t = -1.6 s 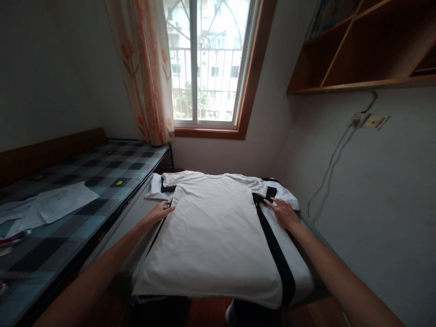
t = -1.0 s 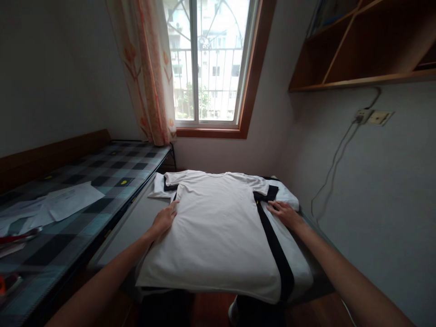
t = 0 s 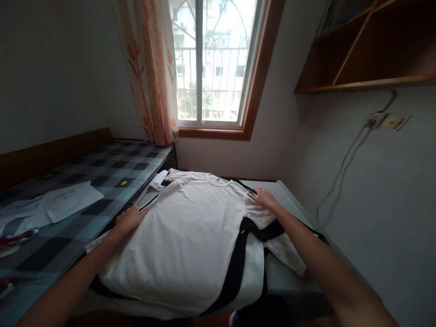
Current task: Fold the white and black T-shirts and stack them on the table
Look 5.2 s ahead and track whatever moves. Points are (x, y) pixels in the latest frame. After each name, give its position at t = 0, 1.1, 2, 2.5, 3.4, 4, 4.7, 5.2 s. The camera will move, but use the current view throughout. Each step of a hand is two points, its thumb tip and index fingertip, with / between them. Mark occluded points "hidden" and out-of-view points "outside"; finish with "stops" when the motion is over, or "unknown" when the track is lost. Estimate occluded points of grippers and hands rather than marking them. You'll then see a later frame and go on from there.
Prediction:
white T-shirt: (185, 232) (204, 223) (215, 218) (216, 201) (213, 200) (214, 193) stops
pile of black and white T-shirts: (201, 250) (219, 240) (219, 238) (215, 225) (209, 229) (209, 215) stops
left hand: (149, 210)/(140, 214) (180, 188)/(176, 189) unknown
right hand: (248, 195)/(253, 191) (270, 195)/(275, 197) (294, 222)/(299, 227) (277, 203)/(280, 206) (280, 207)/(284, 205) (274, 199)/(277, 199) (268, 197)/(266, 194) (258, 204)/(257, 199)

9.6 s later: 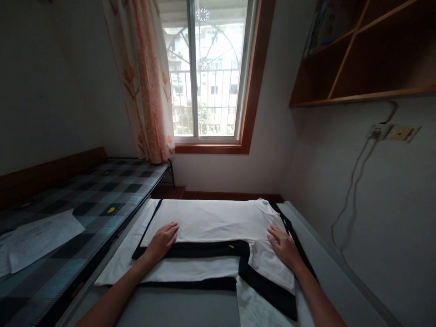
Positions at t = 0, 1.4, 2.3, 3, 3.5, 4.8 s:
left hand: (176, 234)/(181, 228) (174, 233)/(174, 223) (183, 237)/(185, 227) (243, 248)/(255, 251) (250, 266)/(261, 268) (240, 226)/(245, 221)
right hand: (268, 236)/(266, 229) (259, 238)/(259, 228) (264, 232)/(264, 224) (274, 229)/(269, 226) (279, 228)/(274, 228) (272, 224)/(266, 221)

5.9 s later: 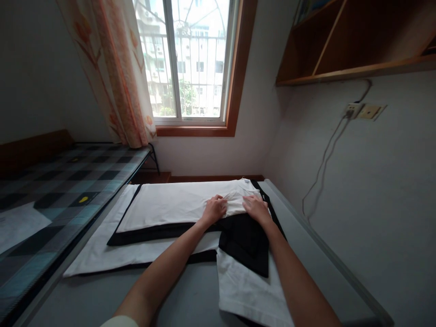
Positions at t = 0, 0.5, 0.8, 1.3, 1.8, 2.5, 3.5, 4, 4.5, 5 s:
left hand: (225, 208)/(228, 203) (221, 206)/(226, 197) (221, 206)/(226, 198) (223, 207)/(228, 201) (224, 205)/(228, 197) (230, 212)/(232, 202) (164, 200)/(162, 192) (164, 207)/(161, 196) (144, 206)/(138, 202) (128, 210)/(116, 213)
right hand: (245, 201)/(244, 197) (257, 205)/(259, 207) (260, 204)/(258, 205) (240, 201)/(238, 198) (236, 203)/(235, 195) (232, 206)/(235, 197) (236, 207)/(235, 198) (236, 209)/(235, 199) (260, 203)/(266, 202) (263, 204)/(270, 206)

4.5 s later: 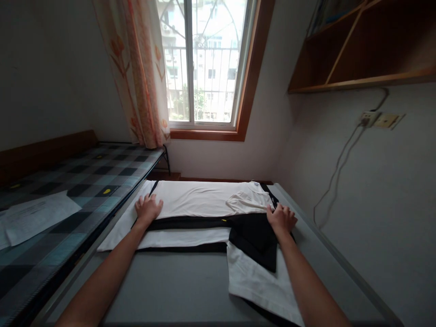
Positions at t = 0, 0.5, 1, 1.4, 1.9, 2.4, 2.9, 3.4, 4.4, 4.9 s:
white T-shirt: (208, 200) (208, 199) (208, 200) (209, 206) (208, 215) (204, 214) (204, 214) (204, 214) (205, 214) (205, 205)
pile of black and white T-shirts: (204, 224) (204, 224) (204, 225) (204, 236) (200, 254) stops
left hand: (160, 200)/(155, 196) (147, 202)/(136, 204) (147, 202)/(143, 206) (143, 210)/(138, 212) (132, 225)/(127, 227) (200, 230)/(204, 227) (234, 234)/(232, 234) (210, 236)/(215, 229) (125, 248)/(129, 244) (133, 207)/(133, 210)
right hand: (269, 205)/(276, 205) (272, 206)/(280, 210) (272, 208)/(277, 211) (277, 218)/(282, 221) (286, 236)/(292, 238) (247, 211)/(249, 213) (246, 209)/(247, 210) (250, 218)/(254, 218) (283, 241)/(278, 238) (282, 215)/(277, 215)

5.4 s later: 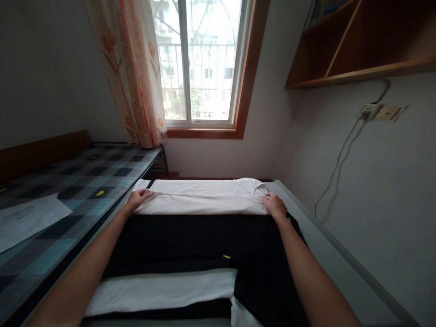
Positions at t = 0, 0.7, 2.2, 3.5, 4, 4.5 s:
left hand: (155, 192)/(150, 195) (145, 193)/(143, 191) (148, 198)/(141, 198) (145, 199)/(141, 197) (170, 208)/(171, 198) (145, 216)/(149, 215)
right hand: (264, 197)/(265, 196) (267, 197)/(268, 196) (270, 200)/(270, 199) (264, 195)/(265, 193) (234, 206)/(235, 197) (270, 216)/(265, 211)

